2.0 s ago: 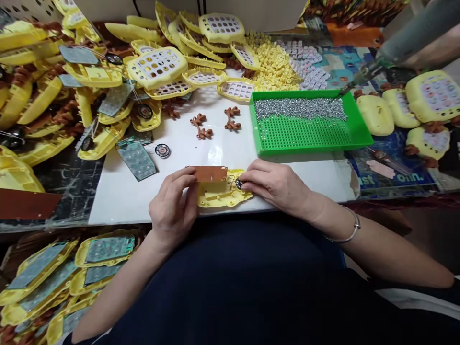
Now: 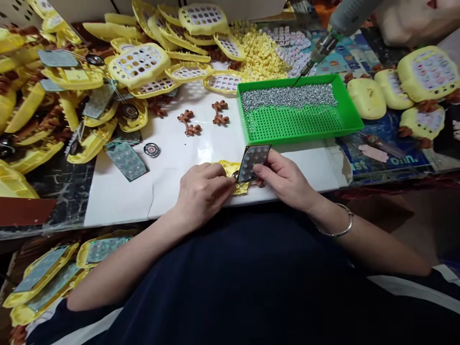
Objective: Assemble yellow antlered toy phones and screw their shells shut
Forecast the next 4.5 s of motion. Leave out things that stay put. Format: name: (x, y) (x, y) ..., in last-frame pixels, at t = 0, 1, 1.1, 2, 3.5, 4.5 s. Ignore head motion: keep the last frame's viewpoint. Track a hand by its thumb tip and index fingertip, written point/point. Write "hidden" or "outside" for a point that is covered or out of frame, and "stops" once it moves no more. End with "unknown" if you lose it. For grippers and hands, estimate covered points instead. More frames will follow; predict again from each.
yellow back shell: (230, 176) (221, 177) (221, 177) (221, 177) (219, 181) (220, 184)
green and brown circuit board: (253, 163) (238, 163) (235, 163) (235, 161) (224, 170) (222, 181)
left hand: (234, 182)/(232, 185) (233, 184)/(231, 185) (233, 185)/(231, 185) (230, 194)/(232, 184) (212, 196)/(215, 180) (212, 197)/(201, 159)
right hand: (250, 164)/(246, 163) (239, 165)/(237, 169) (236, 165)/(243, 169) (235, 164)/(232, 170) (225, 169)/(233, 171) (218, 173)/(213, 172)

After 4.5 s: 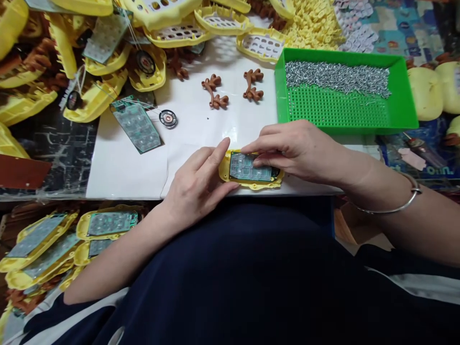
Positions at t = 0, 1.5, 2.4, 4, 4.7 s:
yellow back shell: (252, 171) (256, 170) (257, 167) (260, 166) (253, 167)
green and brown circuit board: (251, 168) (255, 170) (257, 169) (261, 167) (253, 166)
left hand: (239, 184)/(241, 137) (265, 179)/(265, 183) (266, 175)/(270, 179) (268, 177)/(268, 181) (248, 171)/(259, 156)

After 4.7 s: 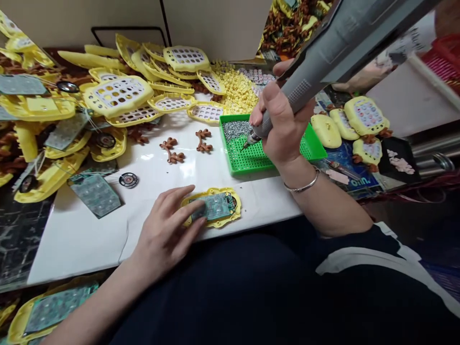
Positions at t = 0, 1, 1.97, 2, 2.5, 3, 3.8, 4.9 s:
yellow back shell: (212, 208) (221, 202) (218, 205) (218, 204) (212, 207) (212, 207) (221, 202) (220, 204)
green and brown circuit board: (212, 207) (220, 201) (214, 203) (214, 203) (211, 206) (211, 206) (222, 204) (221, 206)
gray electric screwdriver: (320, 59) hidden (243, 197) (245, 200) (359, 101) (405, 110) stops
brown plastic antler: (204, 148) (204, 148) (204, 148) (204, 148) (204, 148) (206, 149) (249, 210) (246, 210)
brown plastic antler: (203, 134) (203, 134) (203, 134) (203, 134) (203, 134) (203, 130) (241, 185) (241, 193)
left hand: (201, 217)/(207, 204) (209, 221)/(201, 192) (207, 220)/(197, 191) (207, 220)/(198, 191) (183, 201)/(183, 179) (203, 147)/(196, 147) (227, 217)/(227, 204) (226, 214)/(227, 207)

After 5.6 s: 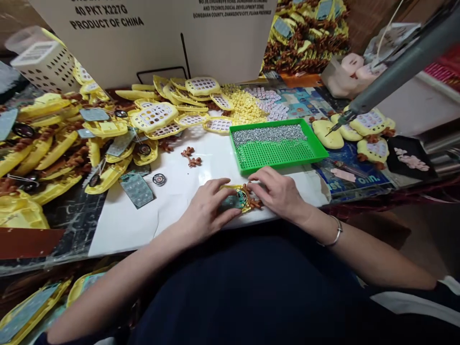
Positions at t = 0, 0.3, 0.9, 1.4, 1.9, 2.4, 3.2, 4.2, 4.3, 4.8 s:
yellow front shell with keyholes: (191, 119) (193, 119) (191, 94) (191, 169) (195, 174) (174, 164) (183, 180) (195, 194) (193, 193) (187, 198)
pale lilac keypad: hidden hidden hidden (271, 89) (231, 132) (225, 146) (196, 230) (184, 194) (182, 193) (175, 196)
left hand: (235, 202)/(235, 190) (202, 132)/(201, 125) (186, 96)/(182, 91) (192, 142)/(174, 152) (198, 178)/(195, 164) (185, 155)/(180, 147) (116, 170)/(163, 150) (157, 179)/(191, 169) (154, 178)/(193, 169) (148, 180)/(182, 165)
right hand: (248, 182)/(248, 181) (246, 125)/(243, 129) (259, 99)/(260, 98) (265, 84)/(268, 89) (239, 137)/(242, 129) (231, 142)/(233, 136) (183, 211)/(188, 212) (187, 202)/(181, 197) (186, 203)/(177, 197) (186, 214)/(175, 205)

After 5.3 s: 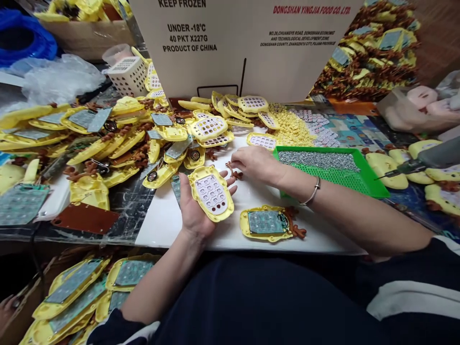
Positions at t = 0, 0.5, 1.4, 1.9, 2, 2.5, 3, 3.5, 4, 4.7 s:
yellow front shell with keyholes: (211, 193) (208, 195) (209, 194) (212, 194) (212, 195) (213, 195) (215, 195) (223, 193) stops
yellow front shell with keyholes: (262, 142) (262, 142) (262, 142) (257, 142) (251, 146) stops
pale lilac keypad: (211, 192) (208, 193) (209, 192) (212, 192) (212, 193) (213, 193) (215, 193) (223, 191) stops
small yellow button strip: hidden hidden hidden hidden hidden hidden (281, 136) (264, 160) (261, 162) (248, 183)
left hand: (179, 174)/(212, 162) (176, 175)/(211, 163) (182, 173)/(213, 164) (183, 174)/(217, 166) (184, 173)/(216, 166) (185, 174)/(216, 166) (185, 173)/(218, 166) (195, 170)/(231, 164) (186, 172)/(221, 165) (186, 174)/(223, 162)
right hand: (232, 164)/(234, 170) (230, 178)/(234, 178) (283, 134)/(278, 135) (273, 140)/(272, 140) (274, 135)/(272, 136) (278, 146)/(279, 136) (278, 139)/(278, 138) (263, 162)/(261, 165) (267, 163)/(263, 168) (254, 183)/(246, 187)

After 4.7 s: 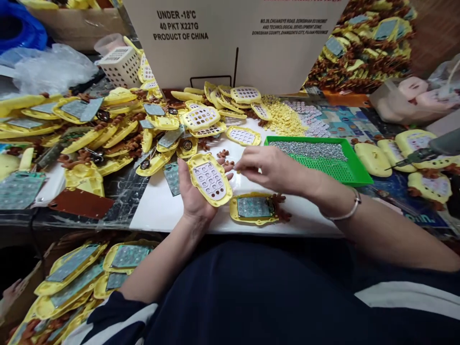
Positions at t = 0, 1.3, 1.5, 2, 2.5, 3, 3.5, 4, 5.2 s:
yellow back shell: (254, 209) (255, 210) (265, 216) (281, 216) (254, 205) (247, 206) (244, 206) (253, 224) (262, 238)
green and brown circuit board: (254, 207) (255, 210) (264, 214) (278, 217) hidden hidden hidden hidden hidden
brown plastic antler: (284, 216) (283, 212) (290, 196) (267, 177) (244, 170) (238, 174) (235, 174) (261, 187) (286, 215)
brown plastic antler: (278, 199) (277, 197) (275, 191) (262, 185) (233, 178) (226, 186) (223, 189) (236, 192) (265, 210)
yellow front shell with keyholes: (210, 179) (225, 193) (233, 205) (246, 221) (241, 212) (251, 215) (248, 215) (254, 229) (260, 243)
pale lilac keypad: (209, 177) (225, 192) (233, 203) (247, 217) (240, 210) hidden hidden hidden hidden
small yellow button strip: (236, 169) (224, 211) (232, 222) (245, 239) hidden hidden hidden hidden hidden
left hand: (176, 160)/(212, 148) (209, 161)/(239, 170) (225, 171)/(253, 185) (233, 186)/(268, 195) (222, 182)/(249, 179) (223, 197)/(250, 182) (236, 214)/(249, 179) (252, 214)/(255, 200) (268, 234)/(269, 229)
right hand: (241, 168)/(235, 172) (280, 234)/(271, 227) (291, 225)/(275, 214) (290, 219)/(277, 200) (249, 228)/(257, 182) (243, 231)/(247, 185) (242, 229)/(246, 187) (260, 202)/(256, 202) (274, 226)/(270, 221)

